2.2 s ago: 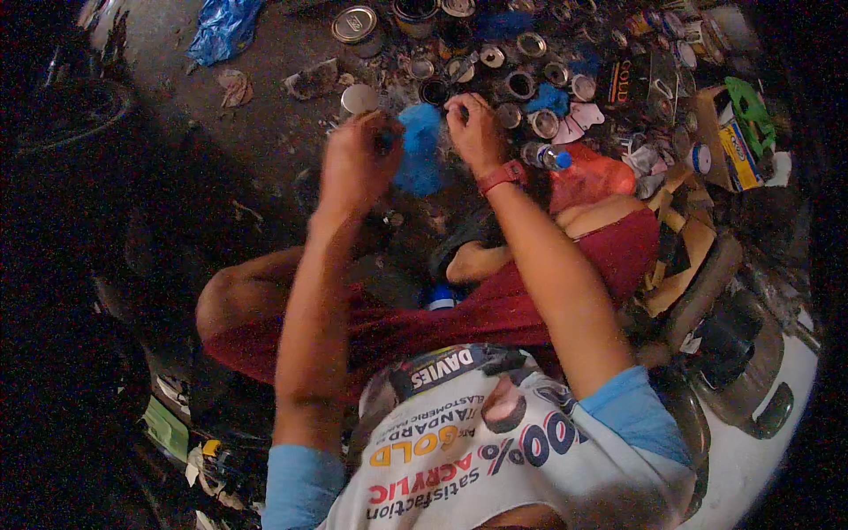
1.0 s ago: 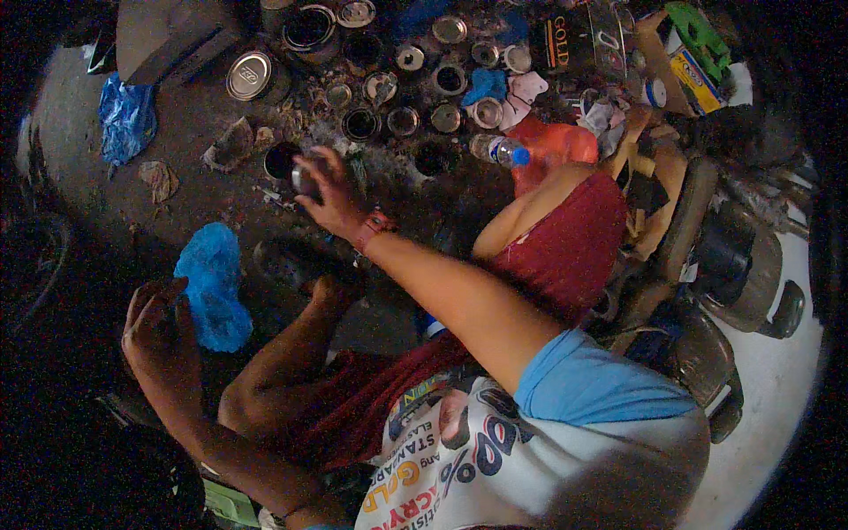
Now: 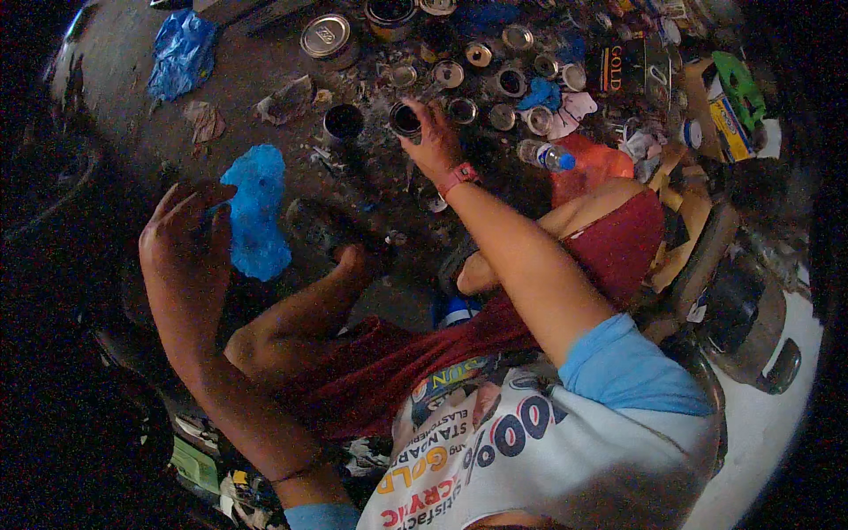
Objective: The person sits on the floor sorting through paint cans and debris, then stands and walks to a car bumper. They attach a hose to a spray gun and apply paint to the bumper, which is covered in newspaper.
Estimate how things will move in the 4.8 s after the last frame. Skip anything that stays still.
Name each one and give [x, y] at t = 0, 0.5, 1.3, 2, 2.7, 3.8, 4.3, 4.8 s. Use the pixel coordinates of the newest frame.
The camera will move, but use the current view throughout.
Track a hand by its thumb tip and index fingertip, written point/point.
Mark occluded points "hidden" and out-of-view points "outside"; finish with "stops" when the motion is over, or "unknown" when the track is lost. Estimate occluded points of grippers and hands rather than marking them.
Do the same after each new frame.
thin blue plastic bag: [257, 212] [262, 211] [277, 209] [307, 204] [351, 215] [349, 259] [343, 252] [300, 226]
small metal tin of dark paint: [461, 111] [461, 111] [461, 111] [464, 109] [474, 131] [399, 235] [428, 207] [438, 121]
small shiny tin lid: [461, 109] [461, 109] [461, 109] [478, 112] [498, 116] [416, 193] [387, 171] [309, 126]
left hand: [214, 215]/[221, 193] [221, 204]/[229, 182] [234, 203]/[242, 187] [267, 200]/[285, 182] [348, 156]/[365, 142] [407, 222]/[400, 156] [387, 198]/[388, 132] [315, 149]/[296, 96]
right hand: [403, 134]/[408, 98] [398, 126]/[397, 79] [400, 127]/[399, 89] [455, 124]/[470, 90] [484, 143]/[522, 80] [435, 216]/[422, 137] [451, 207]/[456, 120] [463, 127]/[444, 77]

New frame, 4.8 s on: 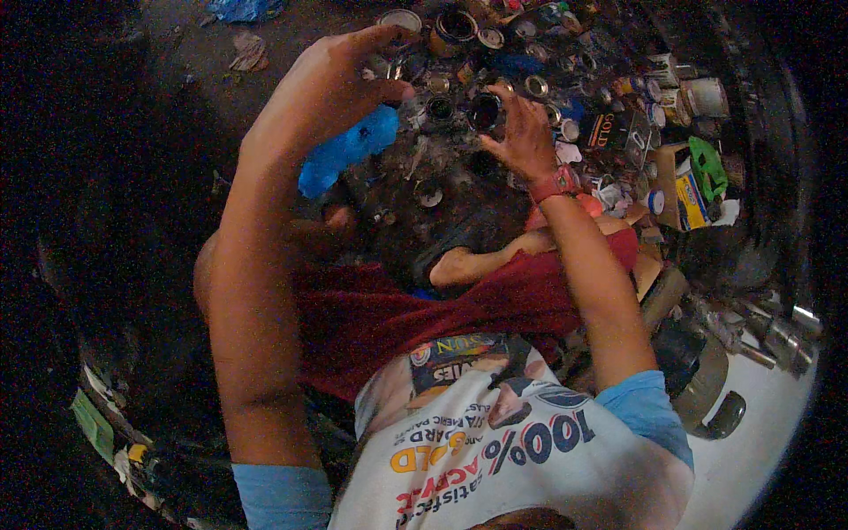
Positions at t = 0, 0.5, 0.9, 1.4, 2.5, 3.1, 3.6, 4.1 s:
thin blue plastic bag: [347, 151] [343, 147] [341, 146] [342, 146] [358, 185] [360, 175] [361, 165] [377, 168]
small metal tin of dark paint: [486, 113] [469, 104] [466, 99] [470, 92] [462, 122] [447, 136] [478, 131] [482, 126]
small shiny tin lid: [404, 66] [398, 56] [398, 55] [398, 58] [431, 105] [442, 128] [479, 129] [483, 124]
left hand: [400, 86]/[404, 40] [403, 82]/[400, 32] [406, 84]/[397, 30] [416, 87]/[411, 30] [419, 127]/[423, 81] [417, 150]/[435, 110] [379, 122]/[401, 82] [386, 131]/[414, 85]
right hand: [487, 134]/[494, 86] [474, 123]/[468, 74] [472, 119]/[462, 69] [475, 114]/[463, 63] [441, 138]/[482, 100] [420, 159]/[454, 108] [456, 136]/[489, 117] [498, 180]/[515, 203]

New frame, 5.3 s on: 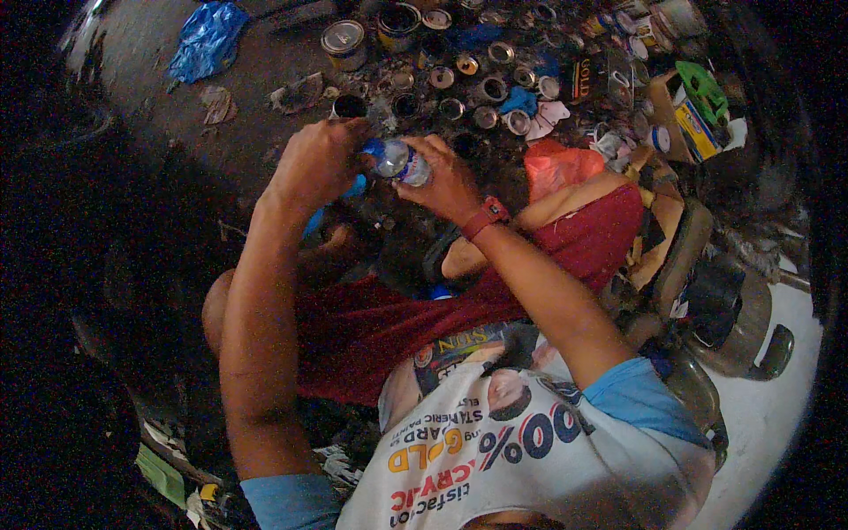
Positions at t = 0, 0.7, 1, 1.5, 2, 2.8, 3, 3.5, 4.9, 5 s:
thin blue plastic bag: [331, 205] [324, 217] [321, 223] [327, 217] [322, 207] [321, 209] [322, 207] [325, 206] [335, 206] [336, 205]
small clear plastic bottle: [400, 162] [413, 166] [411, 159] [411, 163] [433, 135] [434, 128] [436, 128] [429, 129] [415, 154] [420, 151]
blue bottle cap: [372, 148] [385, 151] [382, 147] [380, 149] [359, 127] [353, 129] [353, 127] [359, 126] [404, 131] [412, 126]
left hand: [359, 162]/[361, 138] [378, 159]/[369, 146] [384, 156]/[371, 130] [379, 158]/[363, 146] [368, 140]/[346, 126] [362, 141]/[343, 127] [364, 143]/[342, 131] [369, 141]/[349, 129] [389, 148]/[386, 132] [388, 145]/[389, 128]
right hand: [399, 186]/[404, 141] [411, 186]/[414, 145] [412, 183]/[413, 140] [412, 184]/[411, 142] [432, 157]/[449, 122] [437, 152]/[452, 120] [439, 151]/[453, 121] [423, 154]/[443, 118] [395, 181]/[408, 139] [396, 179]/[411, 138]

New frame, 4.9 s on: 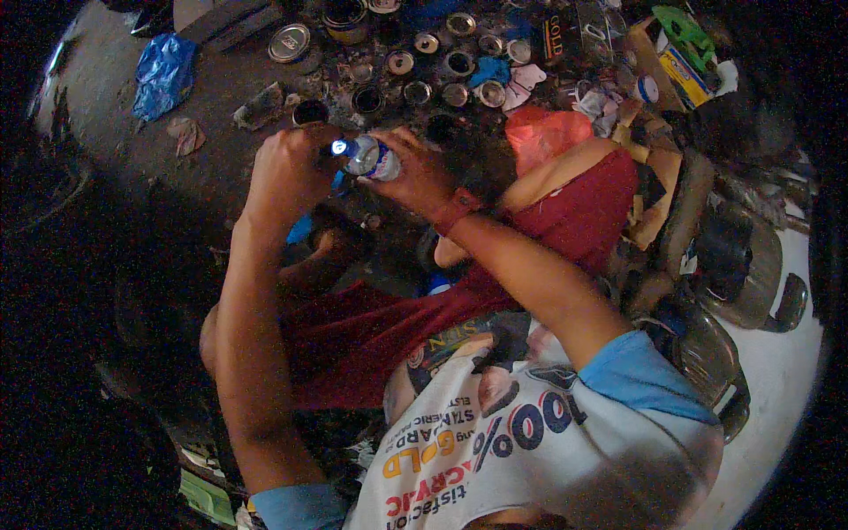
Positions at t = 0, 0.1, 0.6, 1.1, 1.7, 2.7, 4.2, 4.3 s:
thin blue plastic bag: [305, 223] [305, 222] [313, 217] [212, 202] [197, 210] [194, 236] [220, 171] [218, 175]
small clear plastic bottle: [372, 158] [377, 154] [429, 132] [503, 124] [495, 123] stops
blue bottle cap: [342, 147] [348, 140] [432, 108] [519, 122] [512, 120] stops
small can with beige top: hidden hidden hidden hidden [367, 4] [367, 4] [299, 50] [296, 49]
left hand: [349, 152]/[344, 136] [348, 150]/[346, 131] [353, 138]/[345, 108] [201, 120]/[186, 97] [198, 118]/[182, 100] [190, 145]/[171, 128] [242, 158]/[223, 118] [242, 159]/[223, 119]
right hand: [368, 180]/[374, 135] [368, 178]/[377, 132] [404, 147]/[436, 117] [487, 118]/[523, 128] [376, 82]/[389, 76] [400, 77]/[421, 74] [311, 73]/[290, 39] [310, 68]/[294, 34]

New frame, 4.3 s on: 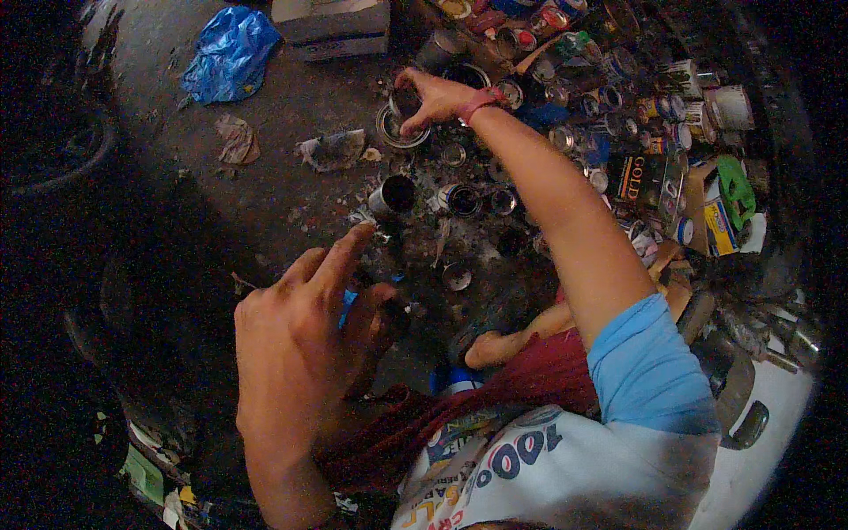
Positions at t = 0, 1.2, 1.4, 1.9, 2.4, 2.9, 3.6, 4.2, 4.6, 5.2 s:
thin blue plastic bag: [348, 305] [347, 306] [349, 302] hidden hidden hidden [320, 305] [323, 299] [325, 302] [321, 292]
small can with beige top: [405, 102] [497, 89] [498, 88] [513, 96] stops
left hand: [382, 296]/[365, 229] [377, 294]/[361, 229] [378, 296]/[358, 232] [377, 297]/[358, 236] [363, 314]/[346, 244] [356, 277]/[336, 231] [364, 225]/[340, 186] [353, 218]/[344, 199] [358, 214]/[355, 186] [345, 210]/[334, 191]
right hand: [409, 128]/[402, 77] [482, 106]/[517, 62] [481, 105]/[513, 59] [450, 110]/[413, 74] [407, 113]/[389, 96] [437, 197]/[451, 182] [472, 190]/[474, 182] [472, 180]/[474, 173] [474, 178]/[476, 170] [471, 184]/[472, 177]

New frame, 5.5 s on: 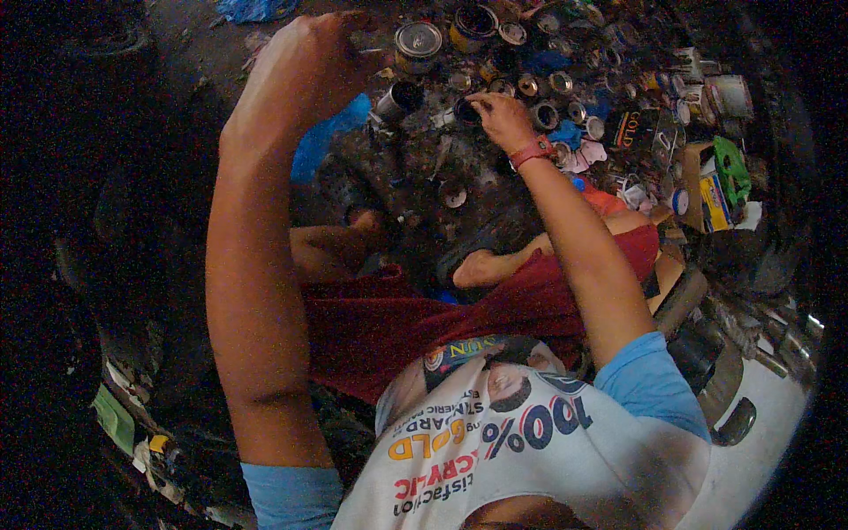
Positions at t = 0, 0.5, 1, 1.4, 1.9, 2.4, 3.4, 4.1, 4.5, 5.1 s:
thin blue plastic bag: [325, 135] [326, 135] [327, 135] [325, 136] [326, 136] [326, 136] [327, 137] [327, 135] [358, 114] [384, 121]
left hand: [368, 57]/[359, 46] [371, 57]/[359, 37] [381, 59]/[362, 37] [382, 58]/[363, 37] [388, 58]/[366, 37] [385, 58]/[364, 37] [389, 63]/[374, 38] [391, 57]/[373, 32] [400, 31]/[384, 26] [408, 52]/[395, 46]
right hand: [472, 104]/[472, 102] [471, 104]/[469, 101] [470, 105]/[469, 102] [475, 104]/[476, 100] [476, 106]/[475, 101] [473, 105]/[470, 103] [480, 105]/[479, 102] [474, 99]/[473, 95] [486, 96]/[491, 103] [417, 96]/[422, 87]

